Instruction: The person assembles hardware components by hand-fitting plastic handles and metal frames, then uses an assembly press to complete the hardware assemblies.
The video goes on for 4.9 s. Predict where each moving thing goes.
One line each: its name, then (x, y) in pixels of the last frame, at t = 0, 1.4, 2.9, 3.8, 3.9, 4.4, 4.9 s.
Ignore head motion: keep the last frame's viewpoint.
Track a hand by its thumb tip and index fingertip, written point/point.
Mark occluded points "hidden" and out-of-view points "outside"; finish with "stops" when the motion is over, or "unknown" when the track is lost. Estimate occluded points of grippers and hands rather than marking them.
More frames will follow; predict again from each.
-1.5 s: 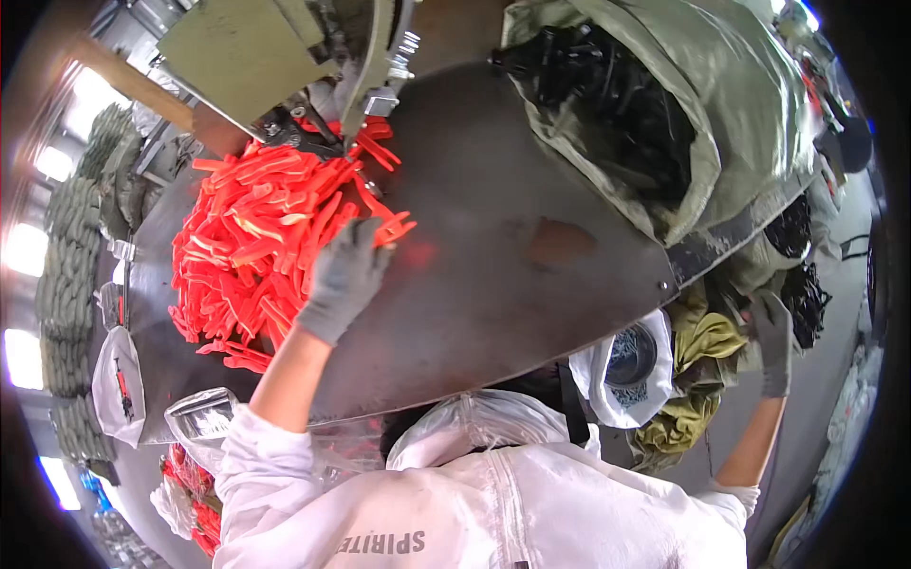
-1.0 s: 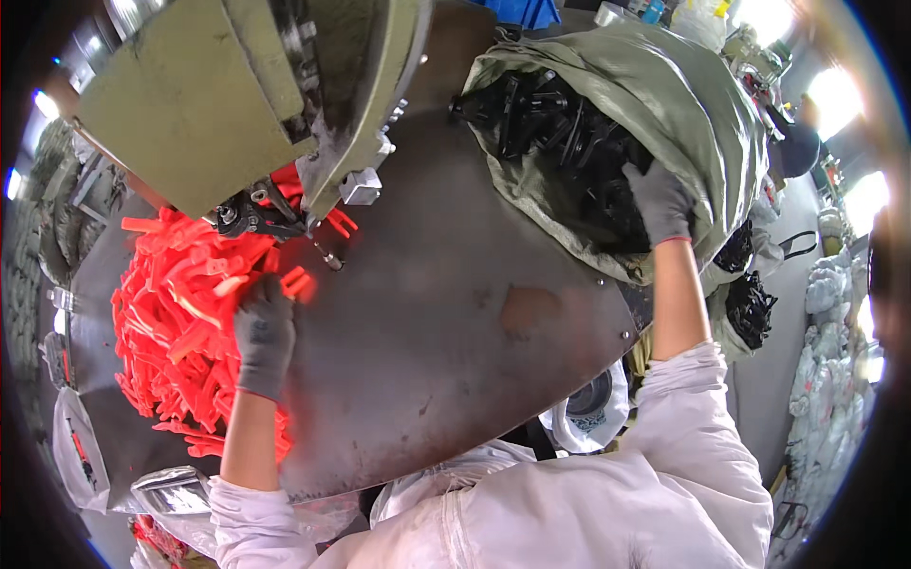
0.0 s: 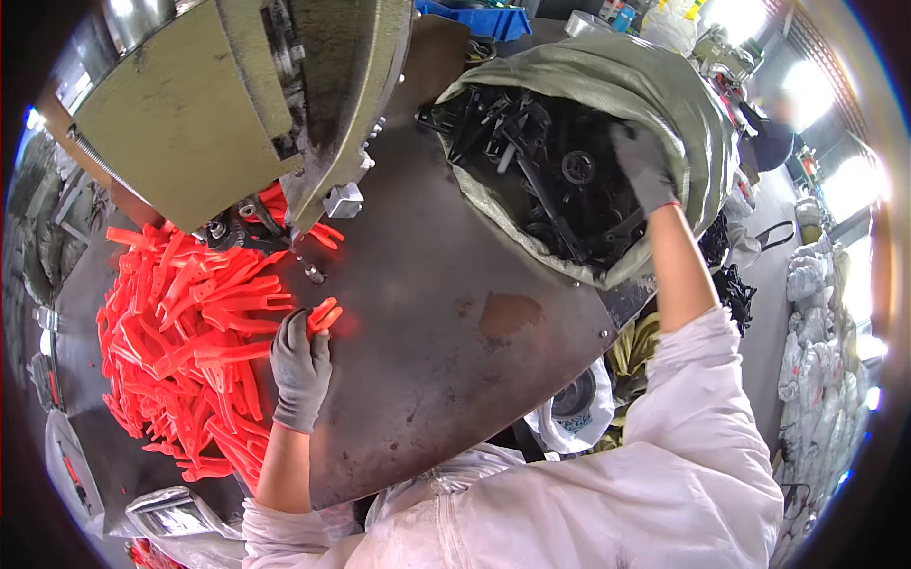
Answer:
green woven sack of black parts: (591, 154) (591, 166) (558, 178) stops
red plastic handle: (322, 317) (337, 316) (269, 296) (291, 307) (290, 309) (301, 320) (336, 405)
black tool frame: hidden hidden (345, 269) (304, 280) (300, 282) (303, 287) (312, 382)
red plastic handle: hidden hidden hidden hidden hidden (247, 323) (335, 313)
left hand: (318, 329)/(307, 313) (337, 331)/(321, 313) (283, 282)/(299, 288) (237, 305)/(237, 288) (250, 325)/(253, 306) (238, 349)/(231, 329) (350, 346)/(348, 330)
right hand: (614, 127)/(625, 129) (613, 161)/(609, 147) (378, 223)/(373, 210) (337, 275)/(330, 266) (338, 275)/(330, 266) (343, 287)/(342, 282) (404, 232)/(381, 225)

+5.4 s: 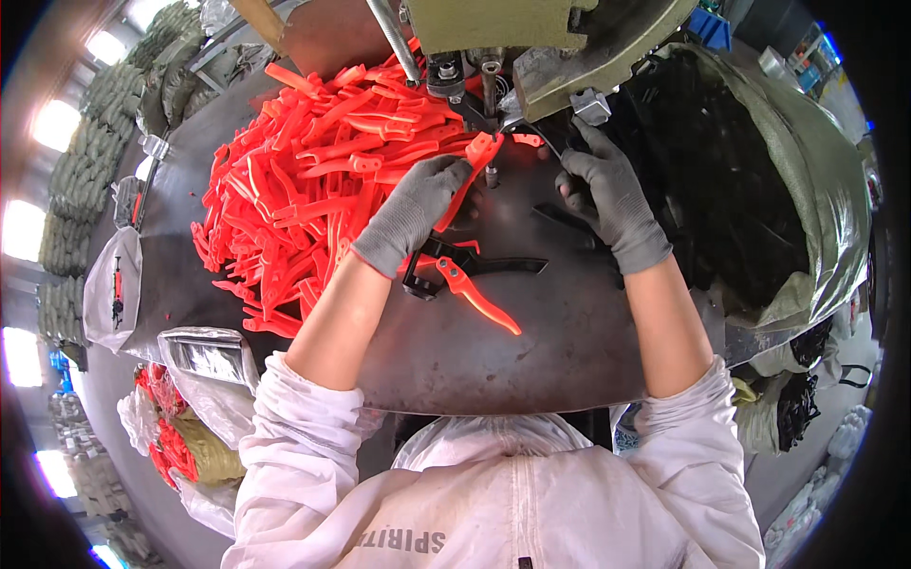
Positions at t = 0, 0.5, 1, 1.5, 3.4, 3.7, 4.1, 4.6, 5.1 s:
red plastic handle: (467, 174) (480, 182) (486, 207) (477, 216) (413, 377) stops
black tool frame: (567, 164) (520, 158) (514, 174) (511, 171) (442, 344) stops
red plastic handle: hidden hidden hidden (344, 185) (467, 195) (481, 204) (489, 219) (454, 310) (454, 310)
black tool frame: hidden hidden hidden hidden (508, 165) (511, 169) (519, 174) (490, 273) (490, 273)
red plastic handle: hidden hidden hidden hidden hidden (424, 214) (461, 185) (465, 176) (472, 184)
black tool frame: hidden hidden hidden hidden hidden hidden hidden (662, 111) (515, 159)
left hand: (474, 157)/(484, 173) (485, 170)/(484, 181) (393, 263)/(402, 231) (367, 206)/(364, 178) (419, 198)/(420, 176) (393, 194)/(377, 178) (445, 214)/(431, 194) (463, 182)/(472, 194) (477, 183)/(475, 190)
right hand: (569, 154)/(568, 126) (521, 176)/(516, 134) (520, 181)/(515, 147) (524, 195)/(512, 165) (523, 187)/(513, 158) (525, 200)/(517, 165) (524, 213)/(518, 180) (658, 126)/(664, 95) (516, 186)/(509, 166)

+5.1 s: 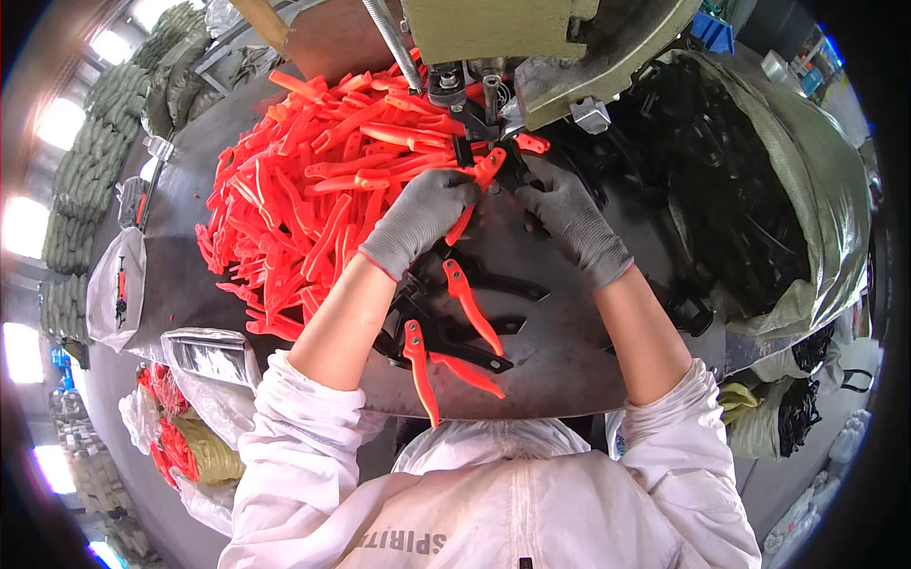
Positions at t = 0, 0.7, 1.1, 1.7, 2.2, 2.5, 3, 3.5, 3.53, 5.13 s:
red plastic handle: (474, 192) (483, 213) (474, 229) (477, 306) stops
black tool frame: (512, 171) (514, 183) (515, 178) (485, 275) (485, 275) (485, 275) (485, 275) (485, 275) (485, 275) hidden
red plastic handle: hidden (441, 219) (464, 191) (455, 179) (467, 190) (470, 199) (477, 211) (463, 284) (487, 291) (508, 300)
black tool frame: hidden hidden hidden (631, 214) (513, 168) (511, 172) (508, 175) (487, 160) (488, 163) (535, 291)
red plastic handle: hidden hidden hidden hidden hidden hidden hidden (501, 176) (495, 185) (471, 197)
left hand: (479, 191)/(477, 198) (425, 240)/(413, 223) (455, 228)/(454, 215) (455, 176)/(466, 198) (484, 172)/(483, 181) (443, 187)/(432, 173) (390, 190)/(382, 177) (499, 217)/(501, 198) (493, 224)/(494, 207) (440, 194)/(440, 183)
right hand: (517, 194)/(511, 174) (523, 205)/(514, 184) (521, 199)/(515, 183) (629, 175)/(621, 173) (525, 191)/(514, 157) (525, 201)/(518, 164) (525, 209)/(521, 178) (530, 201)/(513, 170) (533, 187)/(518, 163) (523, 199)/(520, 165)

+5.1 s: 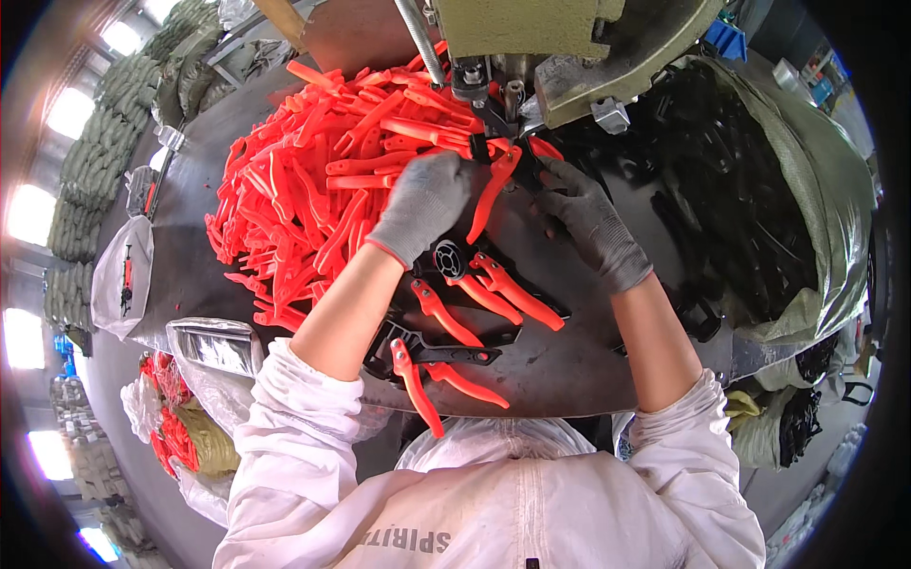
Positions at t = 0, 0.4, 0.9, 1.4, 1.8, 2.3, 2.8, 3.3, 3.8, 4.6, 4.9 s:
red plastic handle: (414, 387) (414, 387) (414, 387) (414, 387) (414, 387) (414, 387) (414, 387) (405, 361) (393, 276) (202, 465) hidden
black tool frame: (440, 353) (440, 353) (440, 353) (440, 353) (440, 353) (440, 353) (440, 353) (417, 333) (395, 248) (172, 448) hidden
red plastic handle: (491, 191) (488, 182) (501, 209) (512, 235) (512, 235) (512, 235) (512, 235) (512, 235) hidden hidden hidden
black tool frame: (530, 168) (531, 157) (532, 175) (513, 208) (513, 208) (513, 208) (513, 208) hidden hidden hidden hidden
red plastic handle: hidden hidden (391, 182) (440, 144) (486, 177) (491, 192) (493, 198) (508, 202) (488, 266) (260, 449) hidden
black tool frame: hidden hidden hidden (602, 158) (592, 183) (531, 165) (529, 167) (536, 171) (512, 227) (252, 417) hidden
left hand: (457, 187)/(456, 177) (418, 182)/(418, 161) (395, 163)/(404, 147) (438, 169)/(451, 167) (492, 166)/(504, 183) (475, 172)/(469, 172) (337, 352)/(348, 355) (420, 361)/(431, 355) (461, 292)/(406, 267) (265, 444)/(242, 451) (269, 391)/(266, 387)
right hand: (540, 196)/(537, 162) (548, 194)/(543, 160) (545, 211)/(542, 176) (598, 133)/(606, 153) (600, 174)/(590, 148) (538, 191)/(536, 154) (549, 188)/(543, 156) (553, 194)/(542, 173) (488, 277)/(502, 193) (255, 446)/(240, 393) (311, 415)/(302, 375)

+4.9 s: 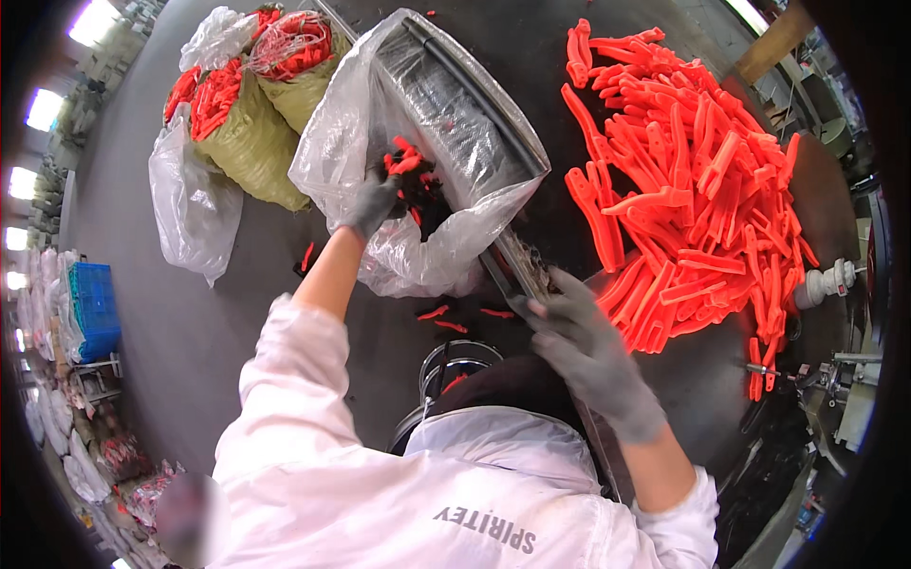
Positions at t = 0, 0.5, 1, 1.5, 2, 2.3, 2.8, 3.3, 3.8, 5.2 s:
red plastic handle: hidden hidden hidden (758, 341) (761, 369) (761, 365) (751, 370) (758, 381) (733, 382) (683, 407)
black tool frame: hidden hidden hidden (664, 499) (759, 418) (769, 384) (756, 370) (764, 376) (746, 382) (691, 384)
red plastic handle: hidden hidden hidden hidden hidden hidden hidden hidden (792, 413) (774, 391)
left hand: (408, 183)/(400, 171) (457, 248)/(462, 231) (603, 308)/(631, 307) (755, 350)/(756, 345) (774, 375)/(759, 374) (775, 371)/(761, 370) (770, 311)/(772, 302) (786, 284)/(797, 269) (774, 403)/(764, 396) (762, 296)/(770, 290)
right hand: (547, 340)/(559, 280) (707, 468)/(714, 450) (673, 524)/(686, 510) (682, 498)/(685, 500) (760, 441)/(771, 420) (770, 415)/(775, 393) (756, 402)/(759, 382) (767, 408)/(765, 392) (749, 410)/(757, 385) (762, 401)/(767, 383)

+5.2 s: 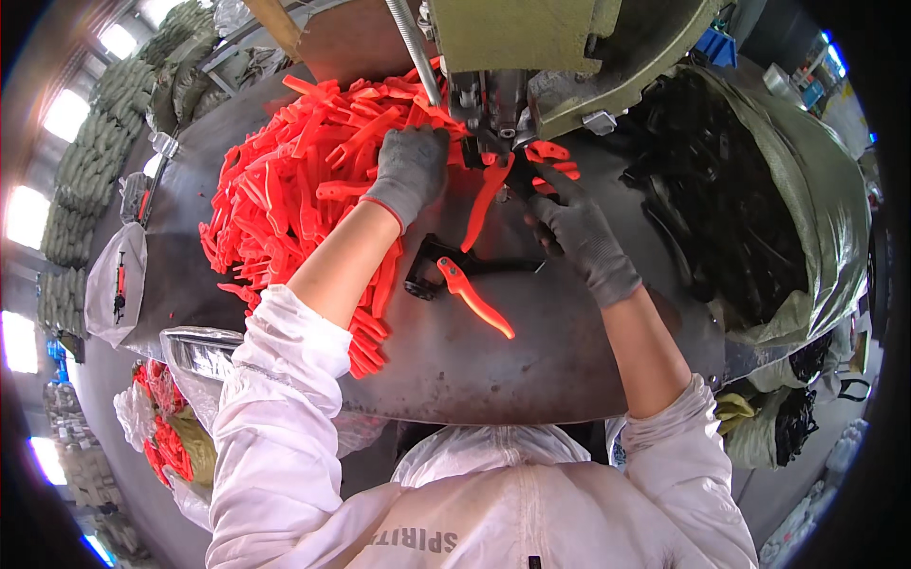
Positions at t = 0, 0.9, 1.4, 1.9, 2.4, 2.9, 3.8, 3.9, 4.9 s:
red plastic handle: (484, 202) (448, 317) stops
black tool frame: (521, 174) (471, 289) stops
red plastic handle: hidden (495, 239) (477, 202) (475, 198) (479, 201) (478, 202) (490, 207) (491, 213) (500, 252)
red plastic handle: hidden (473, 214) (456, 164) (448, 161) (452, 163) (449, 161) (359, 177) (370, 179) (496, 235)
black tool frame: hidden hidden (647, 273) (640, 314) (601, 211) (526, 174) (521, 174) (520, 179) (498, 285)
left hand: (428, 162)/(431, 144) (498, 248)/(491, 245) (475, 195)/(481, 196) (472, 190)/(477, 190) (478, 194)/(483, 193) (481, 190)/(483, 191) (367, 192)/(370, 190) (382, 195)/(386, 194) (493, 256)/(486, 273)
right hand: (529, 202)/(531, 175) (608, 227)/(612, 216) (651, 273)/(668, 263) (630, 319)/(651, 290) (605, 197)/(606, 177) (517, 184)/(511, 173) (524, 200)/(525, 166) (524, 200)/(522, 166) (658, 186)/(667, 186)

